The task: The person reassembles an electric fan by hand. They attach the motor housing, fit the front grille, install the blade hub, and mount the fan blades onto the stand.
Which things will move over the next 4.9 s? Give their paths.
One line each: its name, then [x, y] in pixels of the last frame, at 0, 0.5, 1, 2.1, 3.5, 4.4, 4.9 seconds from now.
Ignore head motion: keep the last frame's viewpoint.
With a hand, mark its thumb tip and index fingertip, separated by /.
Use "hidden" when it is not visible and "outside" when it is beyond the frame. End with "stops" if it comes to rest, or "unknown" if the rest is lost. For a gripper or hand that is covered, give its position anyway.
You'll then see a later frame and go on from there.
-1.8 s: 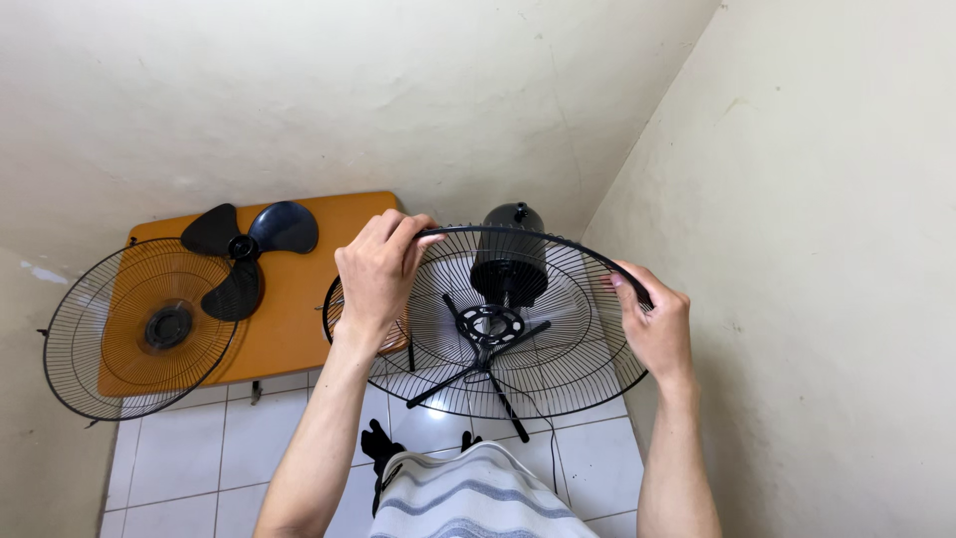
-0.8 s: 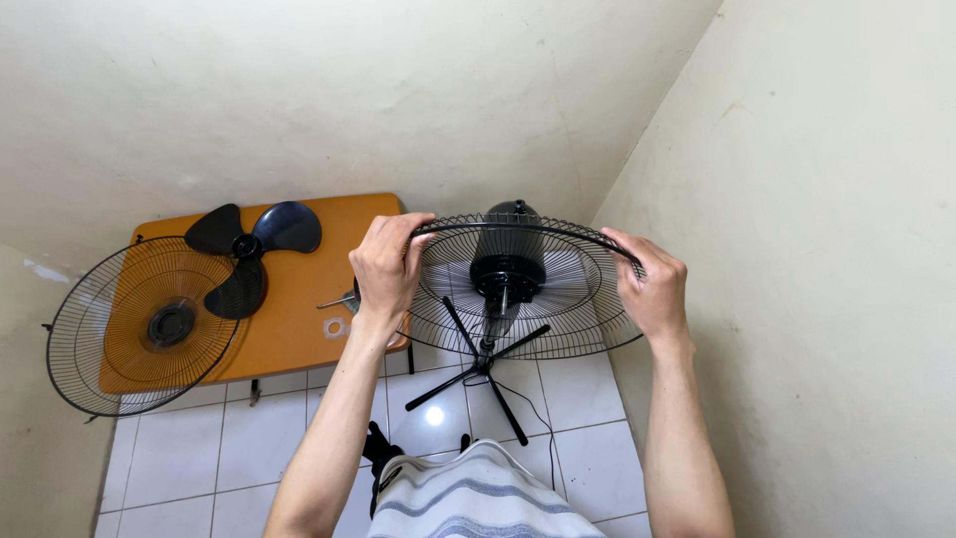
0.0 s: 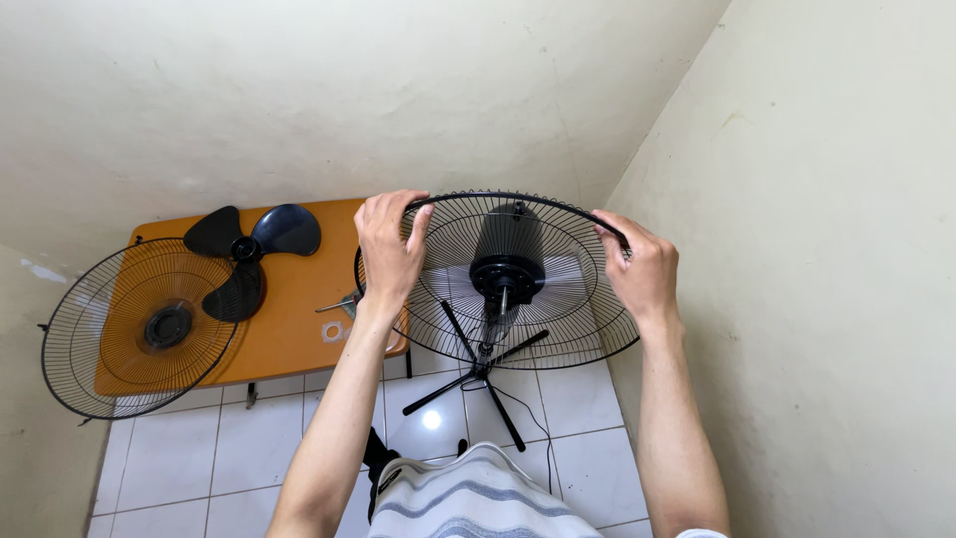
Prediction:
left hand: [430, 207]/[422, 198] [449, 205]/[447, 185] [449, 196]/[452, 186] [435, 183]/[440, 176] [444, 196]/[432, 169] [489, 297]/[470, 248] [518, 298]/[475, 239]
right hand: [603, 230]/[597, 211] [601, 228]/[597, 209] [603, 219]/[598, 200] [590, 205]/[584, 188] [579, 212]/[600, 190] [513, 292]/[542, 257] [514, 289]/[551, 248]

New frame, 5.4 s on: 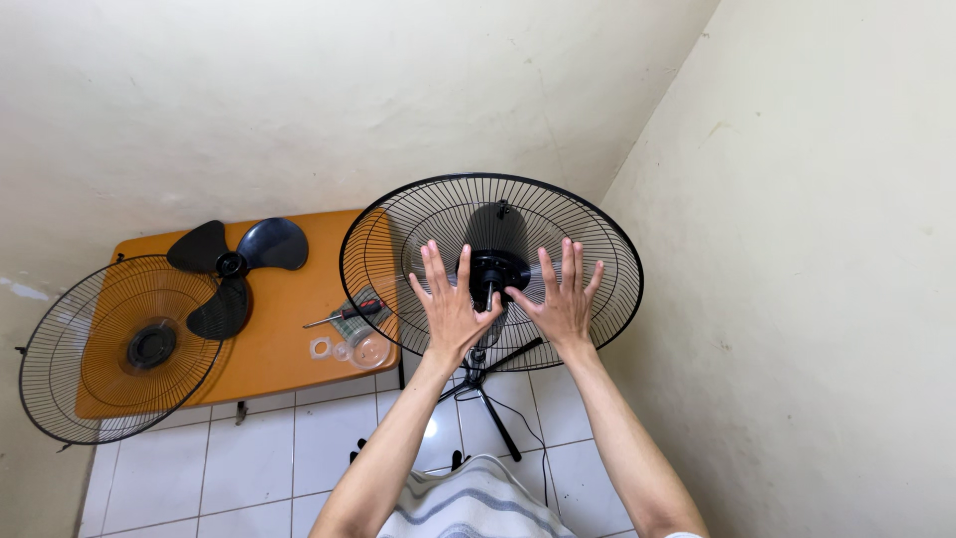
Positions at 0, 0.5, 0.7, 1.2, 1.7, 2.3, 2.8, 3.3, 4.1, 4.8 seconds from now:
left hand: [498, 296]/[464, 246] [496, 295]/[463, 245] [497, 295]/[463, 246] [491, 307]/[463, 249] [496, 317]/[458, 249] [493, 308]/[463, 248] [489, 306]/[459, 248] [477, 301]/[464, 250] [472, 293]/[464, 246] [467, 293]/[467, 246]
right hand: [509, 296]/[545, 250] [512, 291]/[542, 246] [513, 290]/[542, 246] [516, 294]/[543, 247] [599, 321]/[655, 323] [598, 333]/[603, 321] [604, 320]/[607, 312] [600, 320]/[618, 313] [606, 327]/[606, 317] [596, 328]/[602, 319]

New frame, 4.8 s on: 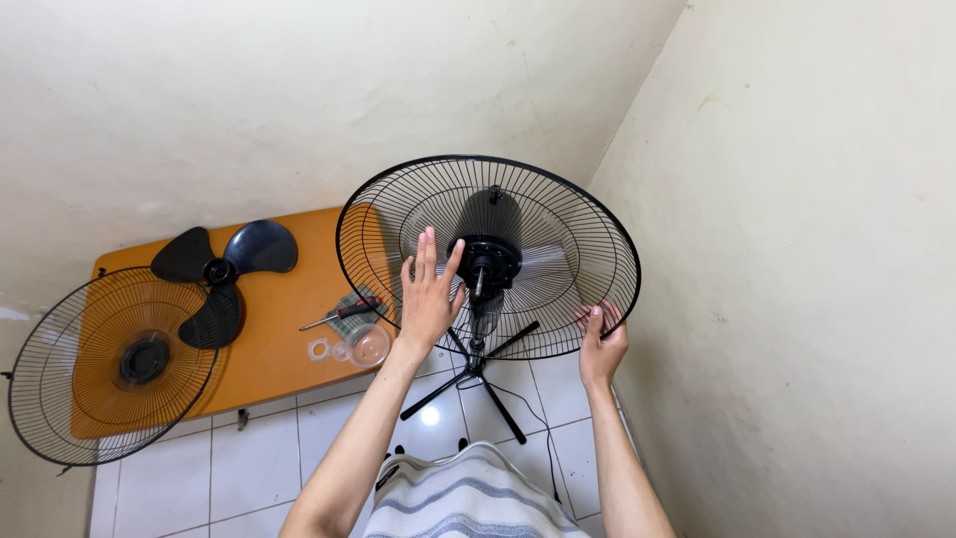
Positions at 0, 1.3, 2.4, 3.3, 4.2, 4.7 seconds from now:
left hand: [463, 287]/[460, 240] [463, 295]/[463, 247] [466, 292]/[459, 244] [471, 289]/[462, 242] [489, 301]/[458, 246] [490, 308]/[456, 253]
right hand: [597, 311]/[601, 301] [634, 284]/[632, 280] [625, 263]/[632, 251] [524, 291]/[535, 270] [497, 283]/[509, 251] [502, 289]/[508, 258]

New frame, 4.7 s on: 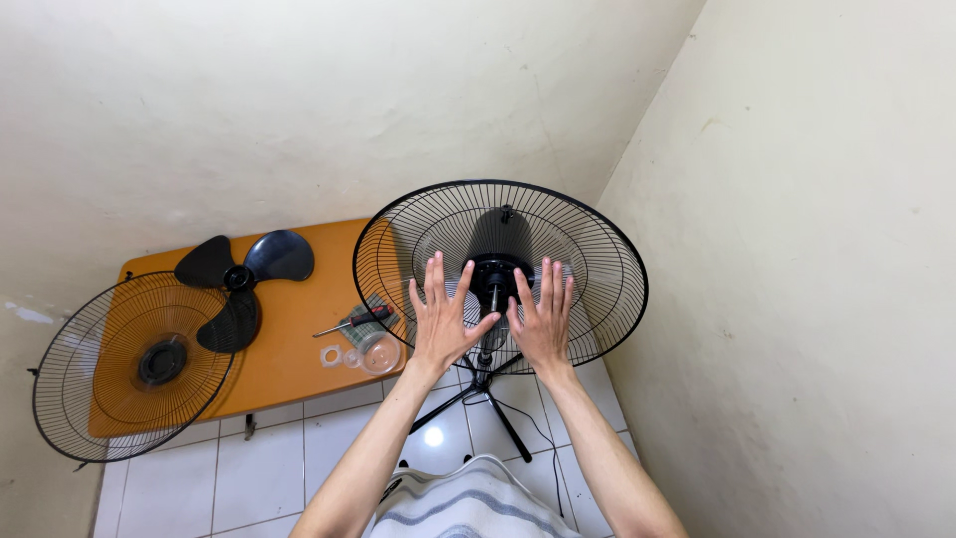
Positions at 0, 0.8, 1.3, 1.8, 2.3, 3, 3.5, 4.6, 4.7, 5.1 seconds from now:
white plastic lock ring nut: [332, 356] [332, 356] [332, 356] [332, 356] [332, 356] [332, 356] [345, 363] [301, 340] [299, 340] [319, 345]
left hand: [499, 318]/[469, 262] [486, 321]/[458, 277] [456, 330]/[417, 292] [405, 331]/[363, 298] [327, 335]/[295, 309] [322, 376]/[306, 353] [332, 388]/[318, 368] [287, 343]/[295, 338] [284, 343]/[294, 337] [296, 350]/[304, 334]
right hand: [511, 300]/[518, 269] [514, 316]/[522, 286] [477, 333]/[482, 299] [441, 336]/[442, 306] [361, 342]/[354, 314] [328, 372]/[332, 337] [350, 379]/[349, 348] [291, 360]/[303, 322] [293, 363]/[304, 323] [332, 360]/[335, 331]

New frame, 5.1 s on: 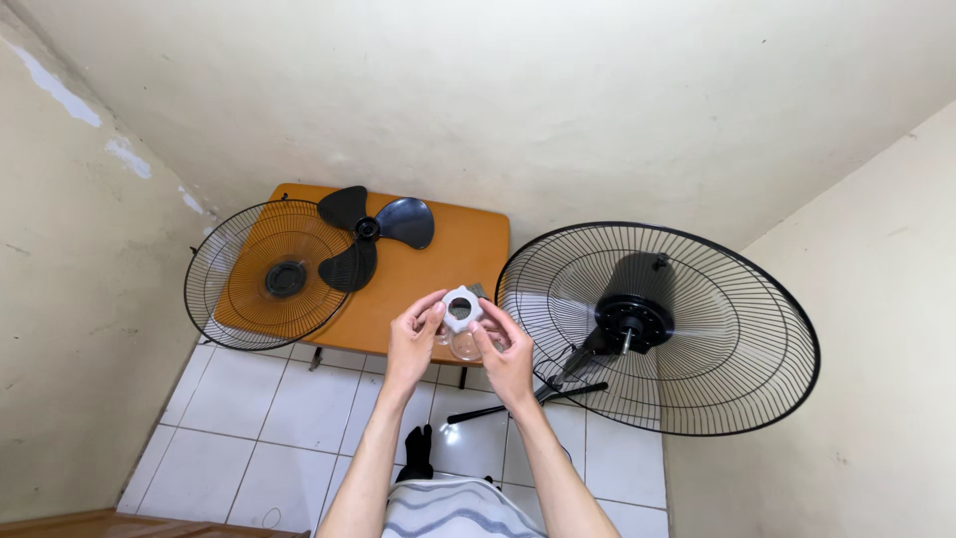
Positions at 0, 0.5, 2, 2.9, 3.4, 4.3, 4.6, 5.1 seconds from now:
white plastic lock ring nut: [460, 309] [519, 327] [613, 367] [633, 337] stops
left hand: [442, 307]/[447, 293] [504, 336]/[497, 316] [602, 373]/[595, 349] [618, 339]/[613, 322] [612, 333]/[610, 314] [621, 331]/[625, 312] [618, 333]/[622, 316] [626, 332]/[632, 315]
right hand: [471, 328]/[479, 302] [542, 337]/[544, 313] [628, 377]/[635, 358] [647, 348]/[655, 333] [645, 343]/[651, 326] [626, 358]/[638, 352] [632, 352]/[643, 347] [633, 352]/[640, 348]

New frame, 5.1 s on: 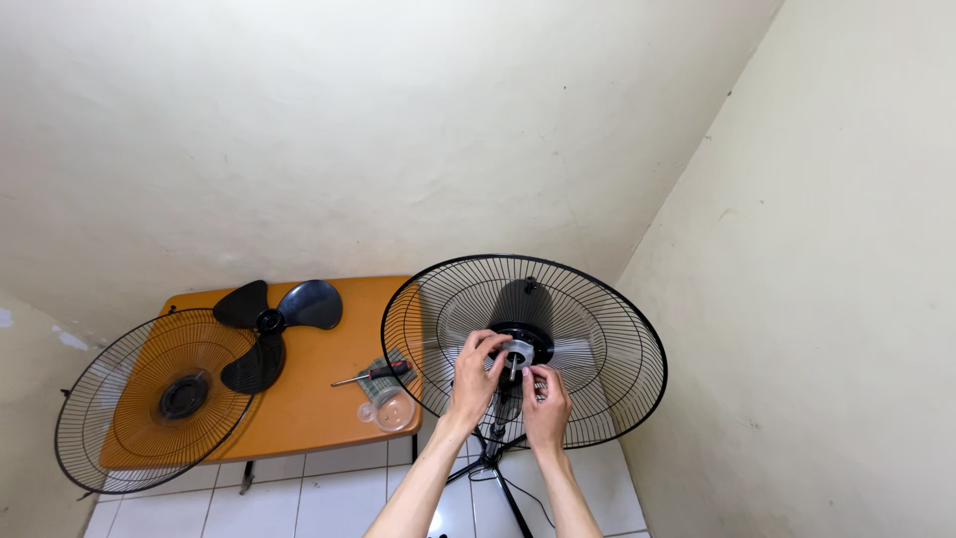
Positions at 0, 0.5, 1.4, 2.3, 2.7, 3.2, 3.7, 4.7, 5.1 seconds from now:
right hand: [525, 370]/[532, 365] [522, 370]/[538, 351] [525, 366]/[539, 346] [528, 361]/[532, 355] [527, 364]/[531, 359] [531, 355]/[534, 350] [531, 362]/[534, 356] [533, 362]/[532, 363] [523, 342]/[527, 338]

